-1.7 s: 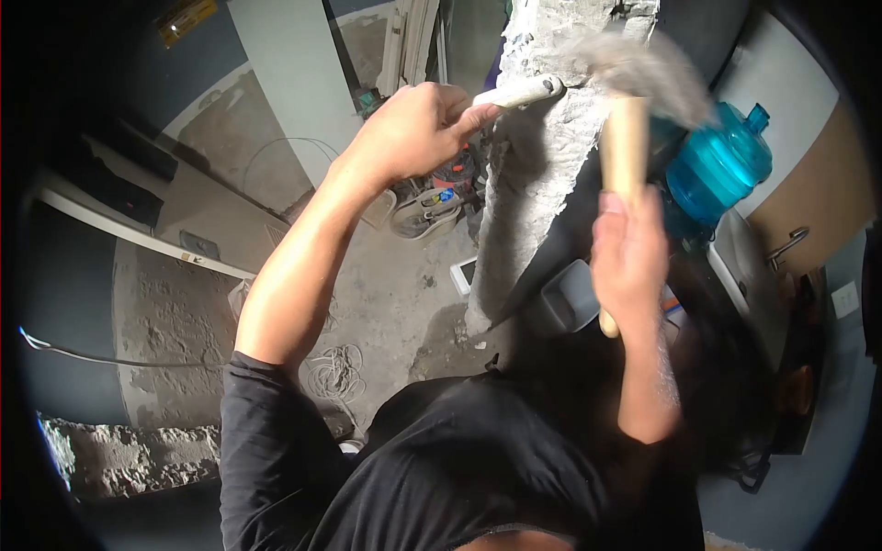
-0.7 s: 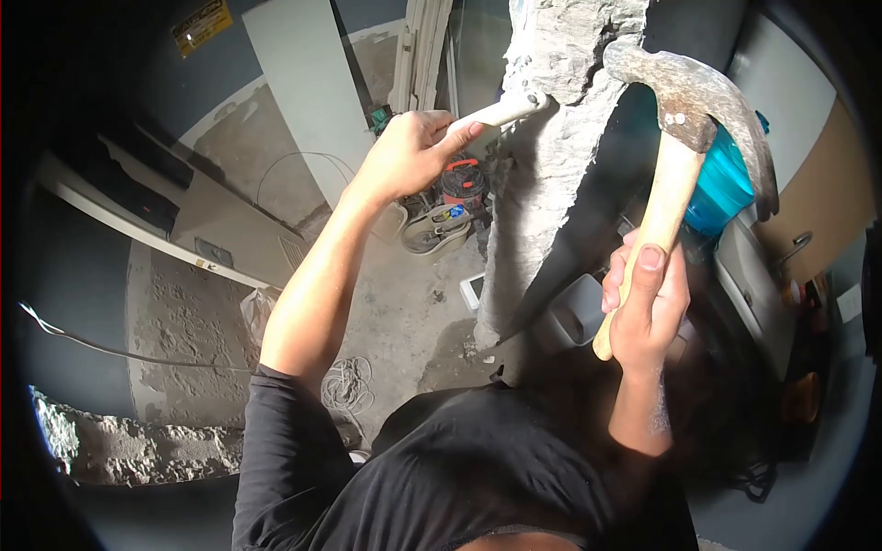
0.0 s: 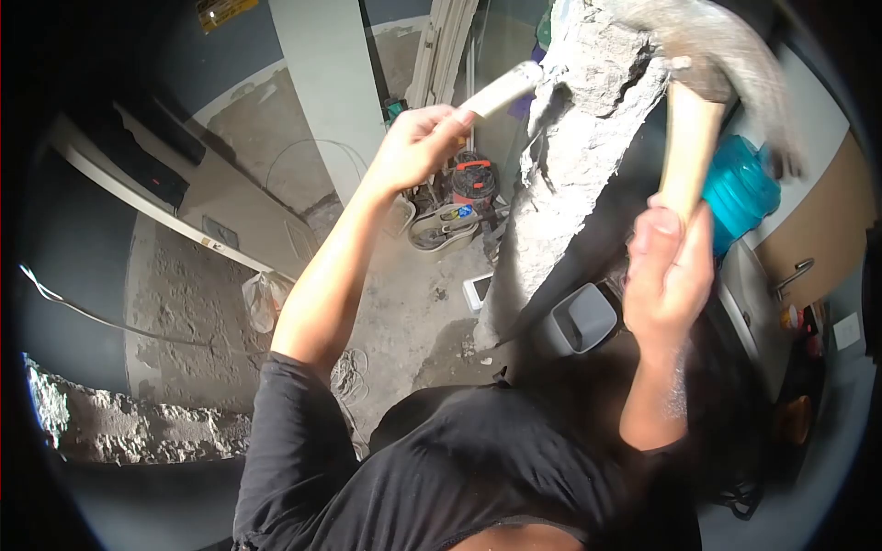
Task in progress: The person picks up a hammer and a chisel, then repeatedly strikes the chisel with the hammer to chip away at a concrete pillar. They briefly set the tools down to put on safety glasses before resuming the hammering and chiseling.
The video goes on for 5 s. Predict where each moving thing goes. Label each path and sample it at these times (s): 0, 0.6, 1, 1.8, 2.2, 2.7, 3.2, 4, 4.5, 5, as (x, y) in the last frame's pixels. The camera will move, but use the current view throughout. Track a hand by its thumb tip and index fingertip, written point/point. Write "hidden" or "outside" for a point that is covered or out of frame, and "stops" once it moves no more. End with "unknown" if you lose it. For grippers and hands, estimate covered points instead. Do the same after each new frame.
claw hammer with wooden handle: (690, 145) (635, 284) (643, 326) (634, 290) (581, 256) (599, 282) (656, 362) (636, 280) (614, 275) (703, 256)
chisel with white handle: (496, 94) (537, 161) (539, 157) (531, 167) (533, 165) (542, 162) (543, 162) (541, 163) (519, 157) (507, 160)
left hand: (469, 118)/(468, 141) (512, 186)/(500, 165) (517, 179)/(489, 171) (510, 190)/(485, 178) (509, 186)/(491, 171) (515, 186)/(493, 173) (521, 187)/(491, 177) (517, 187)/(496, 173) (505, 180)/(494, 180) (495, 180)/(493, 187)
right hand: (658, 209)/(657, 217) (607, 312)/(598, 309) (607, 311)/(601, 294) (610, 302)/(602, 285) (568, 275)/(566, 276) (577, 295)/(575, 288) (612, 329)/(606, 303) (612, 301)/(591, 292) (602, 296)/(583, 304) (667, 289)/(648, 269)

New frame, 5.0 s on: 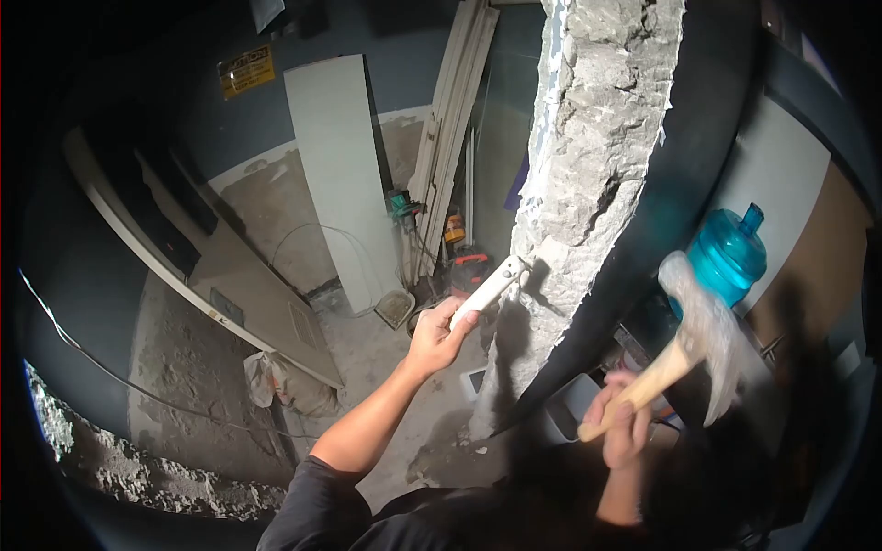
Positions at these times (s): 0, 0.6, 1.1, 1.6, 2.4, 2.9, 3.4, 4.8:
claw hammer with wooden handle: (661, 372) (616, 411) (630, 432) (572, 374) (609, 443) (606, 457) (600, 450) (560, 357)
chisel with white handle: (487, 291) (513, 304) stops
left hand: (475, 311)/(474, 315) (498, 328)/(480, 319) (503, 328)/(484, 321) (501, 327)/(484, 319) (499, 331)/(481, 322) (501, 326)/(486, 313) stops
right hand: (624, 408)/(610, 387) (594, 437)/(569, 422) (598, 447)/(579, 414) (560, 409)/(558, 403) (579, 452)/(573, 425) (571, 456)/(566, 425) (565, 445)/(560, 413) (546, 396)/(555, 386)

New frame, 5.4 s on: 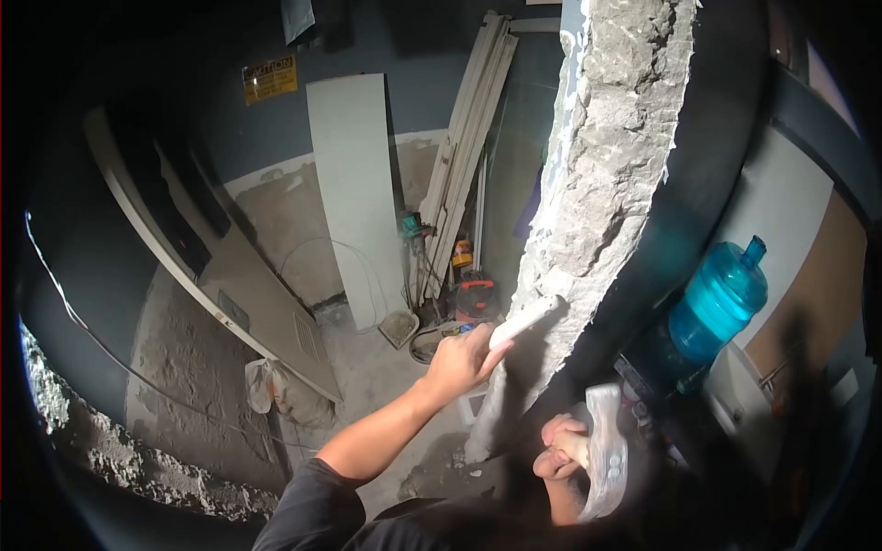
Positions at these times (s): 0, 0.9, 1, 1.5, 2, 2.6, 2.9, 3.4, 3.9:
claw hammer with wooden handle: (582, 449) (564, 446) (565, 448) (595, 430) (604, 324) (562, 274) (552, 182) (565, 150) (626, 181)
chisel with white handle: (521, 321) (487, 386) (491, 391) (519, 329) (499, 289) (502, 282) (502, 280) (504, 278) (454, 268)
left hand: (509, 346)/(488, 342) (476, 401)/(468, 391) (479, 405)/(472, 392) (510, 350)/(502, 342) (479, 298)/(475, 323) (484, 290)/(473, 318) (485, 287)/(477, 316) (486, 283)/(479, 312) (440, 294)/(457, 315)
right hand: (553, 438)/(550, 426) (548, 456)/(552, 443) (550, 459)/(550, 449) (582, 452)/(565, 448) (611, 373)/(618, 381) (590, 311)/(612, 319) (593, 251)/(620, 262) (593, 224)/(619, 230) (656, 258)/(669, 274)

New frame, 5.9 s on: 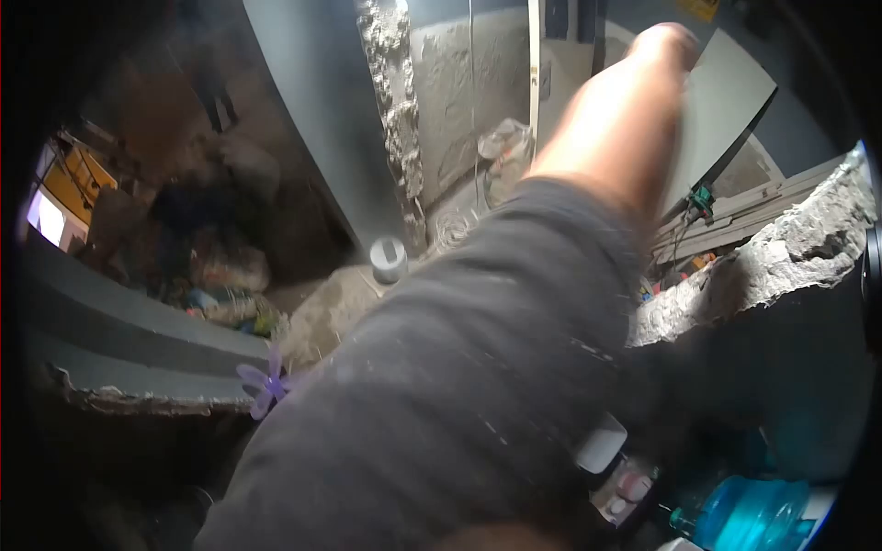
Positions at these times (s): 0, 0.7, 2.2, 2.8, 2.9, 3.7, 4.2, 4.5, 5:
claw hammer with wooden handle: hidden hidden (700, 427) (709, 371) (712, 362) (748, 312) (757, 315) (760, 337) (795, 360)
chisel with white handle: hidden hidden (770, 282) (769, 247) (771, 246) (770, 230) (776, 224) (779, 225) (784, 223)
left hand: (698, 78)/(694, 67) (712, 183)/(693, 180) (750, 285)/(758, 264) (748, 241)/(758, 229) (749, 238)/(759, 229) (757, 232)/(758, 225) (762, 228)/(749, 216) (764, 226)/(750, 217) (771, 225)/(747, 212)
right hand: (552, 457)/(556, 463) (554, 461)/(565, 451) (688, 432)/(675, 412) (698, 369)/(696, 355) (698, 356)/(702, 349) (730, 300)/(714, 313) (741, 309)/(717, 316) (722, 328)/(760, 305) (791, 362)/(781, 322)

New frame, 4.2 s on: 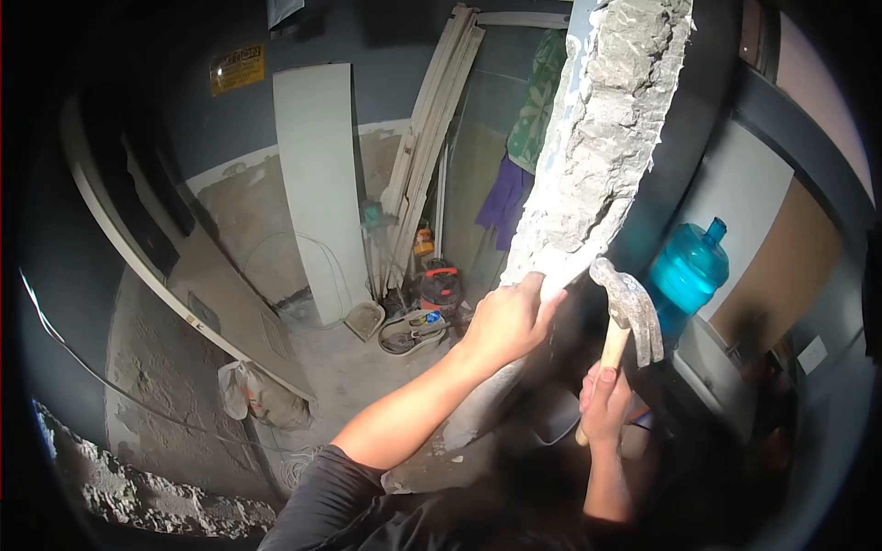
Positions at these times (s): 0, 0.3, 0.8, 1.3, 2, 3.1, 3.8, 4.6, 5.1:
claw hammer with wooden handle: (615, 344) (701, 458) (715, 421) (712, 370) (657, 332) (606, 329) (638, 407) (630, 403) (653, 438)
chisel with white handle: (561, 275) (563, 271) (569, 269) (571, 260) (563, 256) (549, 278) (550, 272) (545, 273) (545, 339)
left hand: (558, 296)/(534, 297) (559, 295)/(534, 295) (565, 290)/(532, 299) (562, 283)/(529, 289) (557, 274)/(528, 294) (534, 308)/(518, 304) (531, 306)/(515, 307) (527, 305)/(513, 305) (522, 351)/(511, 342)
right hand: (609, 366)/(591, 377) (688, 486)/(670, 419) (719, 435)/(679, 394) (698, 384)/(655, 377) (650, 367)/(626, 366) (605, 372)/(592, 373) (625, 412)/(596, 401) (610, 407)/(591, 391) (629, 449)/(613, 413)

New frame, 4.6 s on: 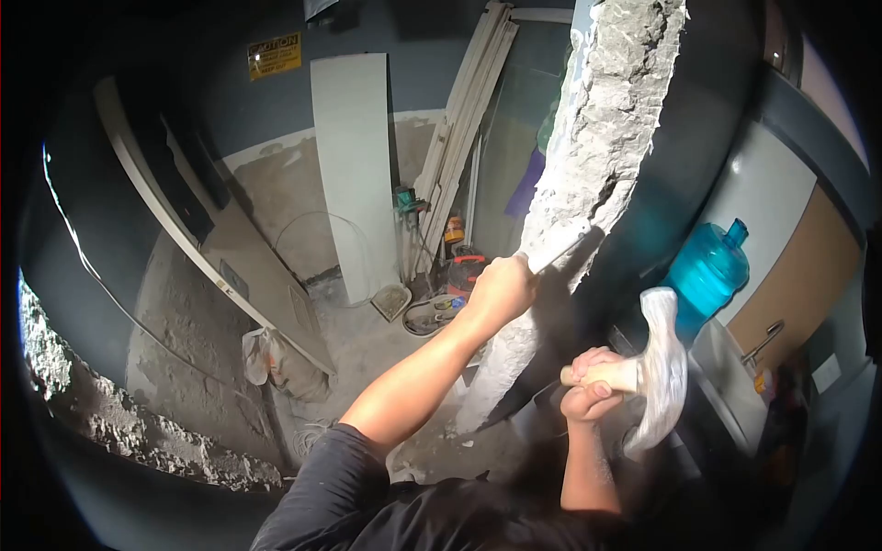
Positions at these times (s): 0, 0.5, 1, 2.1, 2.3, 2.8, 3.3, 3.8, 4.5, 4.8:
claw hammer with wooden handle: (622, 375) (643, 415) (526, 473) (420, 401) (379, 407) (365, 400) (354, 394) (346, 389) (287, 369) (286, 376)
chisel with white handle: (551, 248) (549, 311) (341, 503) (432, 387) (371, 390) hidden hidden hidden (297, 349) (299, 356)
clear safety glasses with dark frame: hidden hidden hidden hidden hidden hidden hidden hidden (333, 349) (327, 367)
left hand: (532, 276)/(520, 276) (526, 321)/(517, 312) (355, 514)/(358, 510) (424, 391)/(445, 404) (375, 398)/(383, 397) (344, 438)/(344, 442) (343, 435)/(343, 439) (350, 390)/(350, 395) (309, 383)/(309, 366) (304, 398)/(310, 379)
right hand: (600, 374)/(585, 360) (618, 422)/(606, 386) (516, 490)/(525, 492) (429, 408)/(433, 406) (405, 339)/(407, 343) (432, 301)/(434, 304) (438, 299)/(444, 302) (385, 305)/(383, 305) (340, 338)/(328, 332) (338, 339)/(330, 329)

